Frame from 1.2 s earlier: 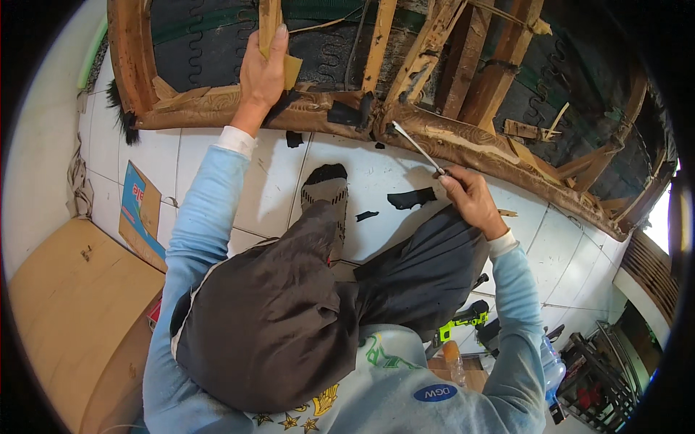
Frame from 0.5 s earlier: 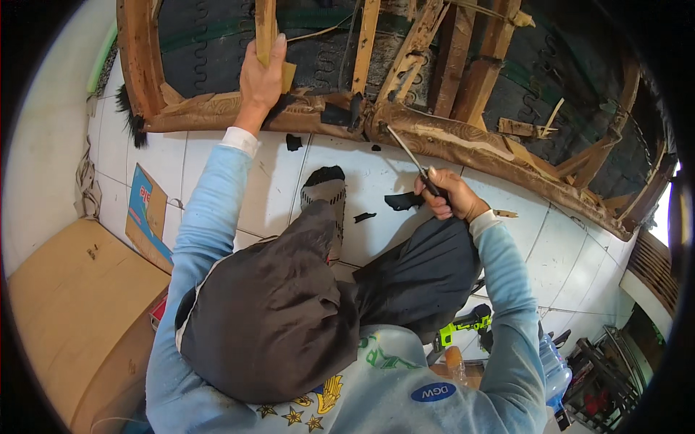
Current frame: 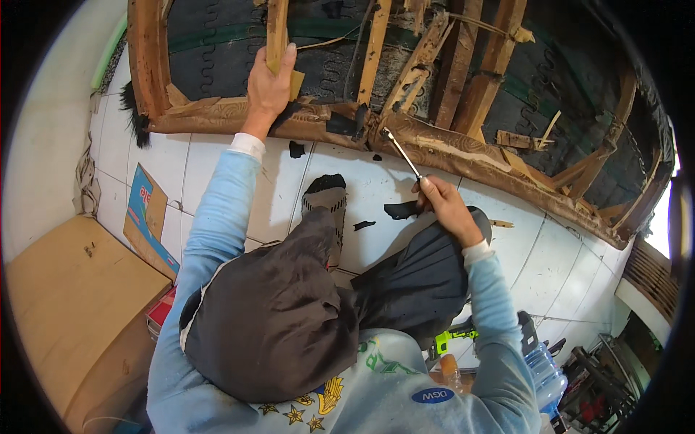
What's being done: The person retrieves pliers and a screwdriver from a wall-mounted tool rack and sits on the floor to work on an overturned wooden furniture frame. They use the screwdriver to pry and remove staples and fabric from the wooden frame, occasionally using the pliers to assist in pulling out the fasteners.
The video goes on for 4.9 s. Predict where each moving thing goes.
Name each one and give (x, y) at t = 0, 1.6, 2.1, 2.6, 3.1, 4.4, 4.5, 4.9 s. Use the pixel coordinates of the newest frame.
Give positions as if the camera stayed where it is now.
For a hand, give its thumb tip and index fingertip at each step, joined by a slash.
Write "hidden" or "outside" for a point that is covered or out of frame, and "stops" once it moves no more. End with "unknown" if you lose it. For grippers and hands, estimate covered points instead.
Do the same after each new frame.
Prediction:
black-handled screwdriver: (415, 173) (431, 170) (417, 170) (408, 172) (408, 172) (419, 160) (418, 159) (423, 156)
loose wooden slat with black scraps: (417, 67) (417, 67) (417, 67) (413, 67) (406, 55) (401, 58) stops
left hand: (296, 48)/(282, 48) (377, 135)/(374, 112) (386, 141)/(377, 113) (390, 134)/(376, 116) (392, 133)/(377, 116) (387, 132)/(370, 122) stops
right hand: (427, 175)/(416, 193) (430, 195)/(440, 177) (416, 200)/(427, 181) (402, 202)/(418, 185) (403, 198)/(419, 180) (420, 185)/(431, 168) (420, 181)/(433, 164) (426, 181)/(432, 171)

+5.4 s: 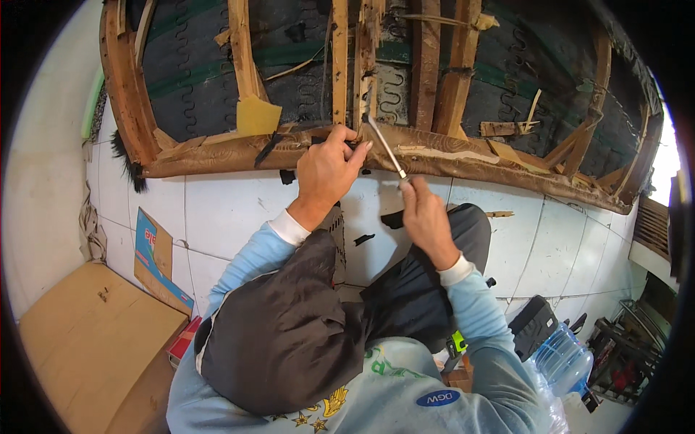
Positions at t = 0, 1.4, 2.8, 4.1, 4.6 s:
black-handled screwdriver: (399, 169) (405, 168) (381, 186) (372, 189) (363, 179)
right hand: (402, 183)/(404, 188) (413, 196)/(418, 163) (372, 214)/(390, 188) (363, 215)/(377, 186) (356, 192)/(345, 192)

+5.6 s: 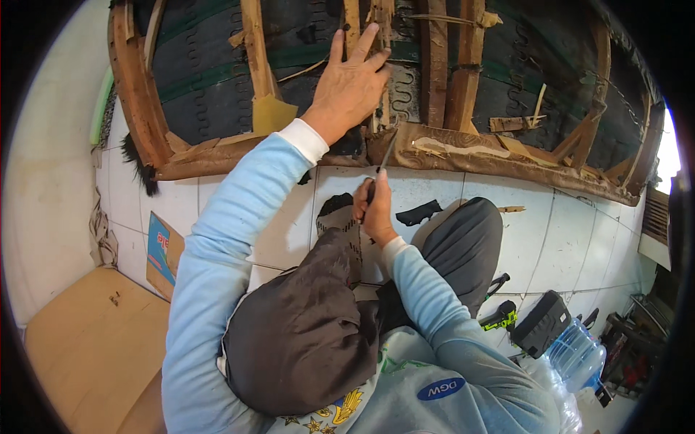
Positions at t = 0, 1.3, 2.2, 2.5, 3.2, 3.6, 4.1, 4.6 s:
black-handled screwdriver: (382, 166) (442, 148) (460, 172) (459, 167) (430, 197) (537, 200) (445, 197) (450, 206)
brown patterned upholstery fabric: (412, 146) (414, 151) (420, 146) (418, 147) (422, 145) (418, 159) (416, 149) (419, 160)
left hand: (380, 83)/(387, 65) (393, 144)/(378, 144) (396, 134)/(382, 132) (394, 134)/(379, 133) (396, 134)/(381, 132) (403, 192)/(399, 181) (390, 139)/(381, 132) (404, 188)/(396, 179)
right hand: (386, 173)/(365, 200) (439, 171)/(448, 163) (480, 197)/(471, 174) (479, 188)/(469, 164) (447, 200)/(425, 223) (541, 206)/(517, 202) (453, 221)/(454, 198) (462, 223)/(460, 203)

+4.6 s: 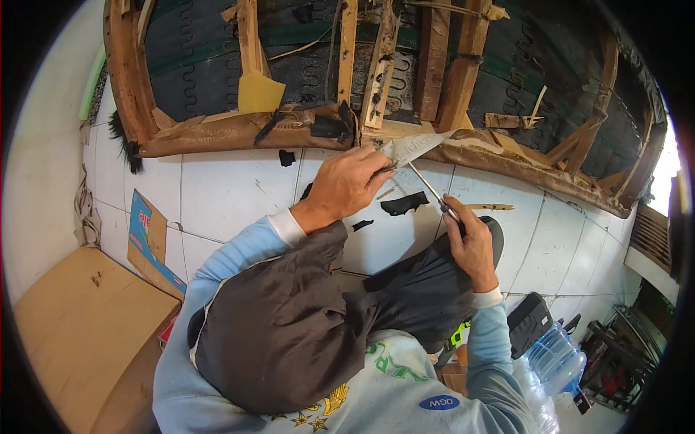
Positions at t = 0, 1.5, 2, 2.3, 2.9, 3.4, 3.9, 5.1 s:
black-handled screwdriver: (438, 199) (396, 192) (378, 188) (367, 184) (364, 179) (366, 179) (384, 187) (442, 183)
brown patterned upholstery fabric: (409, 148) (408, 133) stops
left hand: (392, 175)/(384, 165) (384, 120)/(364, 118) (388, 126)/(368, 125) (387, 125)/(367, 124) (386, 122)/(370, 121) stops
right hand: (448, 217)/(448, 196) (391, 218)/(402, 195) (358, 198)/(359, 199) (349, 184)/(341, 198) (345, 168)/(337, 189) (350, 169)/(342, 193) (367, 184)/(369, 200) (423, 184)/(415, 217)

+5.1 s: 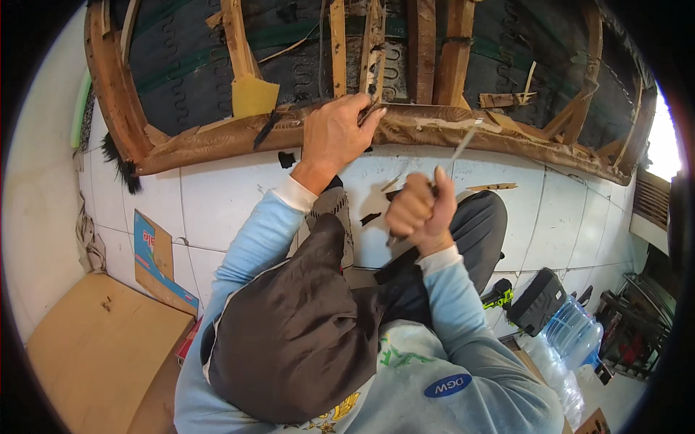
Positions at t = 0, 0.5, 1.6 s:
black-handled screwdriver: (445, 168) (399, 201) (415, 186)
left hand: (381, 114)/(365, 110) (385, 148)/(387, 146) (419, 125)/(409, 108)
right hand: (427, 171)/(422, 206) (397, 223)/(402, 212) (409, 203)/(413, 197)

